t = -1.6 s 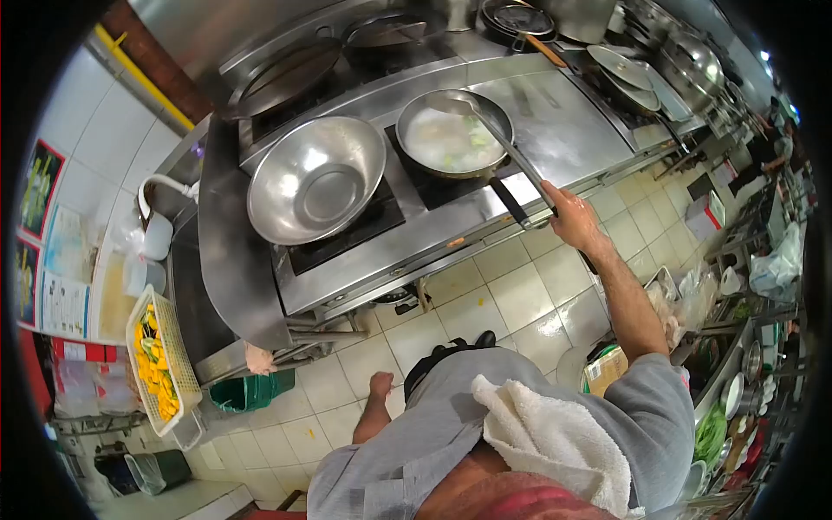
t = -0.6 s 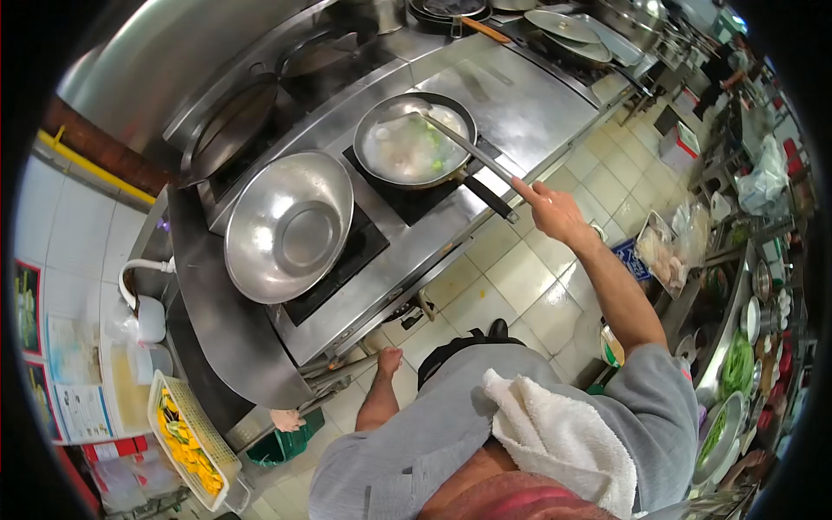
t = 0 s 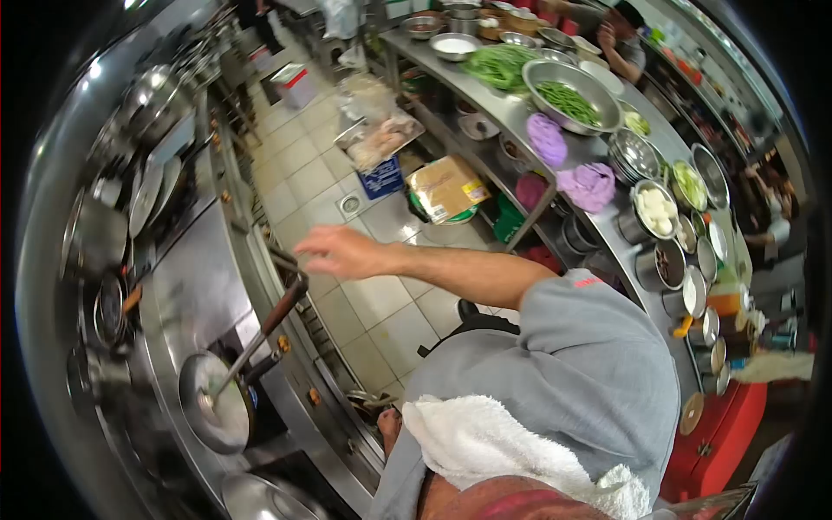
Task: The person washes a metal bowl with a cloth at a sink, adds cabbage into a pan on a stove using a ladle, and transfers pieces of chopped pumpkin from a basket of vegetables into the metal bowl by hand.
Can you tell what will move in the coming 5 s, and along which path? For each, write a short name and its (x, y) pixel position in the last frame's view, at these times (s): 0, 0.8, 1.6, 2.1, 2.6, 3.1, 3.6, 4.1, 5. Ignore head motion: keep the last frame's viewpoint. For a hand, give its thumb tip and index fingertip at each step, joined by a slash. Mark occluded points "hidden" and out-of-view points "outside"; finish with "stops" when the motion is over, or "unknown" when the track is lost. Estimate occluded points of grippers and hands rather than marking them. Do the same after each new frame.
long metal ladle: (250, 348) (250, 348) (250, 348) (250, 348) (238, 367) (216, 331) (223, 335) (218, 357) (211, 348)
small metal bowl: (634, 122) (633, 114) (630, 61) (383, 137) (205, 447) (202, 431) (200, 406) (187, 419) (189, 469)
chopped cabbage: (636, 122) (635, 118) (630, 65) (384, 158) (208, 448) (210, 432) (225, 407) (225, 398) (225, 398)
left hand: (391, 403)/(393, 407) (440, 262)/(438, 265) (473, 169)/(469, 172) (390, 198)/(352, 197) (230, 464)/(208, 478) (214, 452)/(194, 459) (209, 437)/(179, 427) (201, 444)/(172, 436) (210, 471)/(203, 490)
right hand: (311, 268)/(300, 250) (649, 128)/(653, 132) (652, 64)/(658, 69) (382, 115)/(393, 110) (284, 332)/(250, 333) (280, 286)/(252, 289) (271, 280)/(243, 288) (262, 297)/(236, 304) (259, 284)/(240, 294)

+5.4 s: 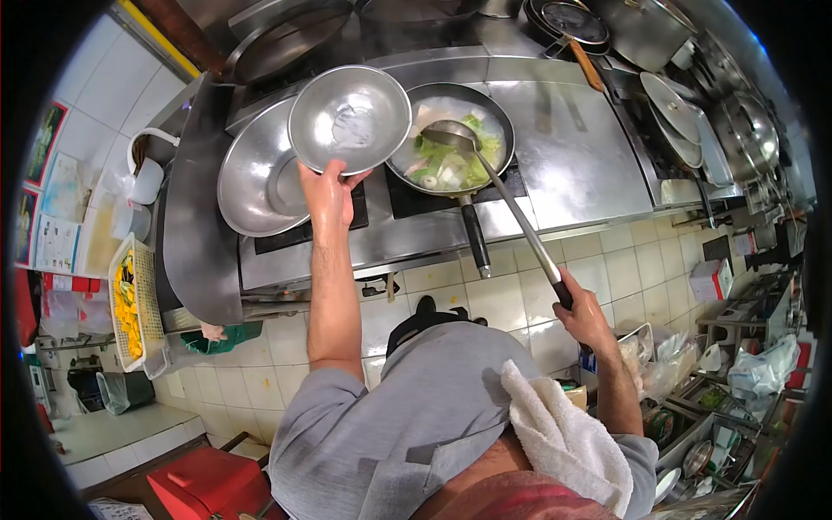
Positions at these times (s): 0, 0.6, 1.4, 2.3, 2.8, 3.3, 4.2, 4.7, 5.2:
long metal ladle: (510, 201) (485, 211) (494, 202) (476, 200) (466, 200) stops
small metal bowl: (350, 120) (284, 176) (153, 305) (234, 266) (234, 277) stops
white faucet handle: hidden hidden hidden (108, 224) (166, 156) (194, 139) stops
left hand: (345, 159)/(321, 135) (268, 231)/(248, 207) (163, 347)/(144, 336) (202, 269)/(201, 266) (169, 315)/(164, 305) (147, 367)/(154, 362) (115, 276)/(110, 269) (101, 284)/(101, 280) (117, 298)/(114, 293)
right hand: (560, 307)/(561, 267) (517, 305)/(521, 263) (502, 282)/(503, 242) (131, 227)/(124, 208) (164, 159)/(175, 149) (188, 132)/(200, 134) (187, 147)/(187, 134) (168, 156)/(174, 153) (133, 274)/(130, 267)

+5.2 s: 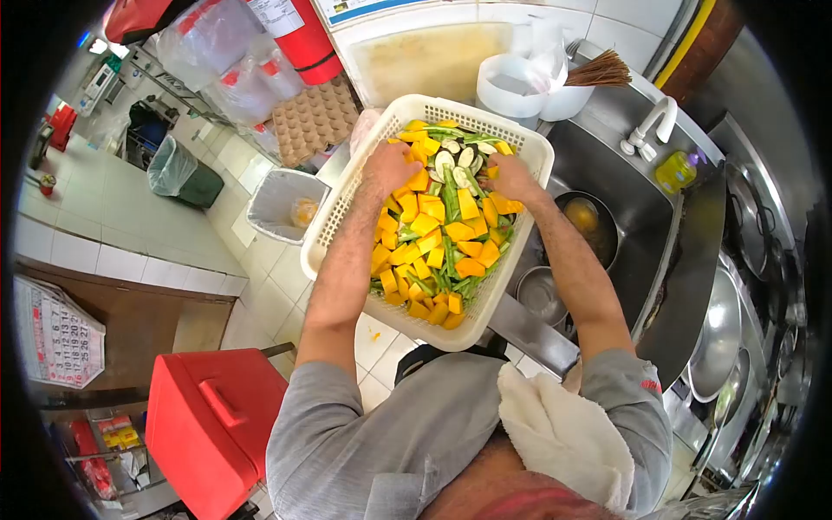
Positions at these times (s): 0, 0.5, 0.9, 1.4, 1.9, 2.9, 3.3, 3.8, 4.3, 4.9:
handful of pumpkin pieces: hidden hidden hidden hidden (446, 189) (499, 157) (710, 286) (707, 337) stops
left hand: (414, 164)/(405, 147) (401, 168)/(395, 146) (428, 181)/(423, 159) (420, 191)/(421, 163) (418, 196)/(419, 166) (495, 164)/(492, 137) (722, 296)/(729, 278) (747, 335)/(754, 294) (421, 239)/(413, 199) (379, 237)/(393, 207)
right hand: (490, 182)/(491, 165) (506, 182)/(505, 170) (507, 217)/(492, 199) (506, 197)/(501, 180) (456, 186)/(460, 178) (500, 176)/(502, 146) (725, 312)/(732, 292) (699, 351)/(703, 343) (670, 323)/(685, 293) (419, 240)/(407, 209)

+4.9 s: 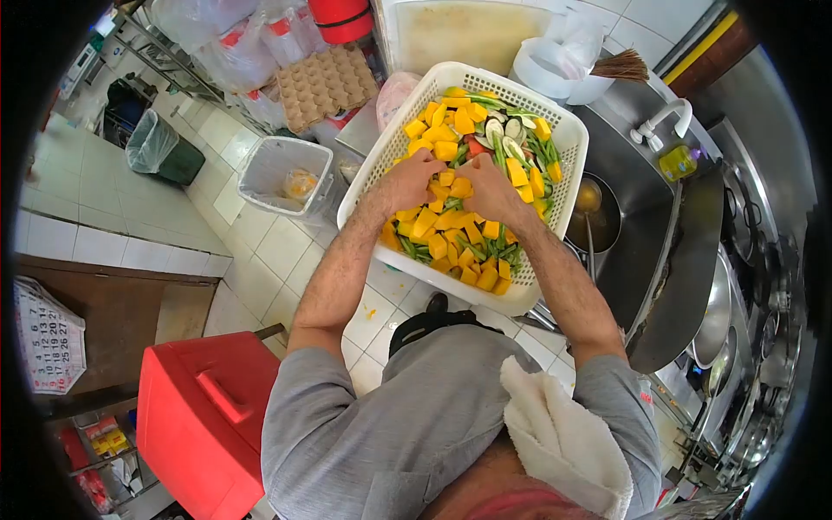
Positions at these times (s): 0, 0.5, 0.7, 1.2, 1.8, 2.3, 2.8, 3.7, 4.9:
handful of pumpkin pieces: hidden hidden hidden (404, 178) (443, 199) (451, 203) (502, 182) (720, 328) hidden
left hand: (429, 199)/(445, 169) (444, 204)/(443, 178) (441, 206)/(442, 182) (417, 173)/(418, 162) (448, 207)/(435, 191) (451, 210)/(440, 191) (475, 174)/(464, 167) (741, 329)/(748, 303) (446, 122)/(447, 104)
right hand: (471, 204)/(459, 172) (463, 196)/(455, 170) (467, 188)/(463, 166) (486, 206)/(487, 199) (485, 221)/(481, 214) (483, 230)/(479, 216) (537, 188)/(534, 181) (727, 322)/(730, 323) (463, 126)/(461, 106)

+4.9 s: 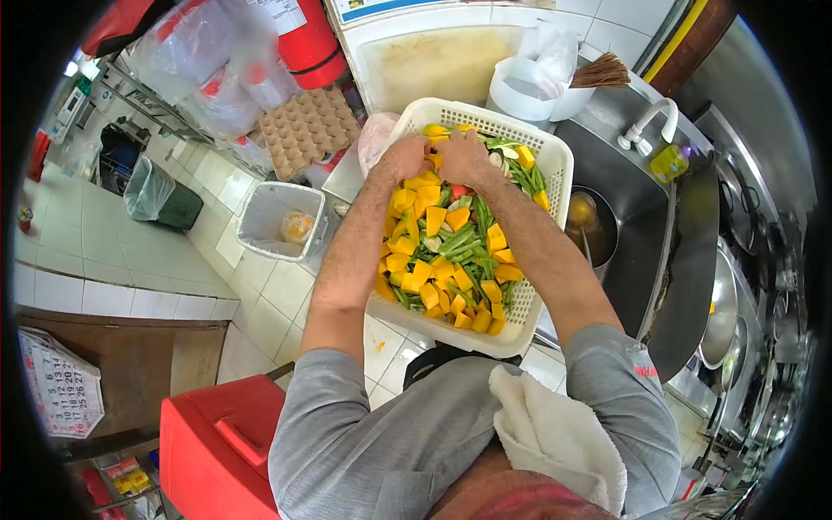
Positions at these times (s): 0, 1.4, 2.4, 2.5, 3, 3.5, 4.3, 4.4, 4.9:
handful of pumpkin pieces: (433, 160) (519, 160) (429, 194) (431, 194) (426, 198) (460, 175) (735, 316) (730, 317) (720, 320)
left hand: (426, 165)/(426, 145) (414, 193)/(438, 173) (416, 208)/(435, 180) (415, 210)/(434, 178) (417, 208)/(430, 178) (445, 169)/(459, 143) (736, 304)/(747, 298) (730, 307)/(742, 299) (712, 279)/(725, 249)
right hand: (443, 169)/(439, 146) (517, 148)/(515, 142) (431, 202)/(430, 181) (433, 201)/(432, 178) (431, 203)/(431, 182) (460, 177)/(461, 153) (742, 317)/(746, 303) (739, 319)/(741, 308) (742, 271)/(744, 261)

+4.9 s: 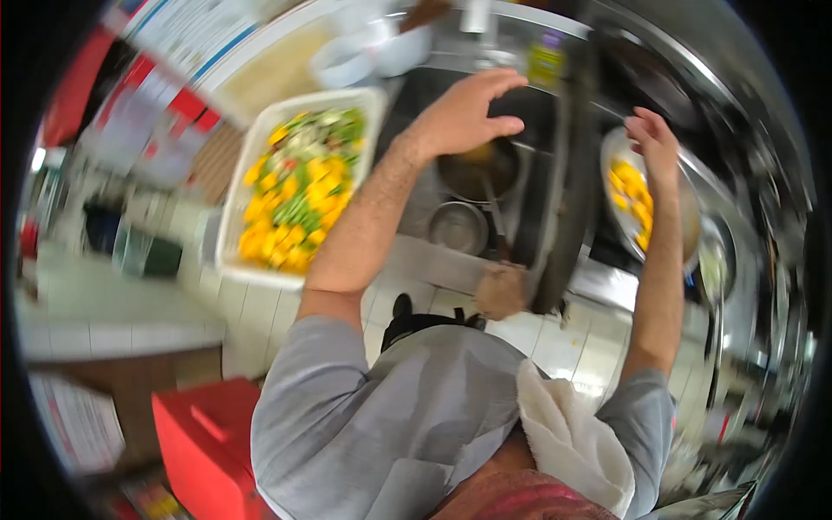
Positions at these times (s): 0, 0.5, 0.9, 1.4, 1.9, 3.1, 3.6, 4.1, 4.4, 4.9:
handful of pumpkin pieces: hidden hidden hidden hidden (253, 202) (291, 195) (249, 179) (295, 163) (416, 122) (653, 208)
left hand: (518, 125)/(525, 82) (251, 215)/(249, 197) (260, 228)/(258, 205) (263, 240)/(264, 218) (257, 211)/(253, 201) (285, 203)/(287, 184) (237, 171)/(244, 163) (273, 146)/(283, 145) (398, 89)/(418, 94) (680, 181)/(669, 171)
right hand: (629, 117)/(632, 107) (308, 173)/(309, 154) (324, 162)/(320, 147) (335, 176)/(320, 167) (311, 186)/(317, 169) (326, 192)/(316, 177) (328, 195)/(326, 178) (304, 140)/(306, 135) (419, 94)/(437, 79) (673, 191)/(675, 188)

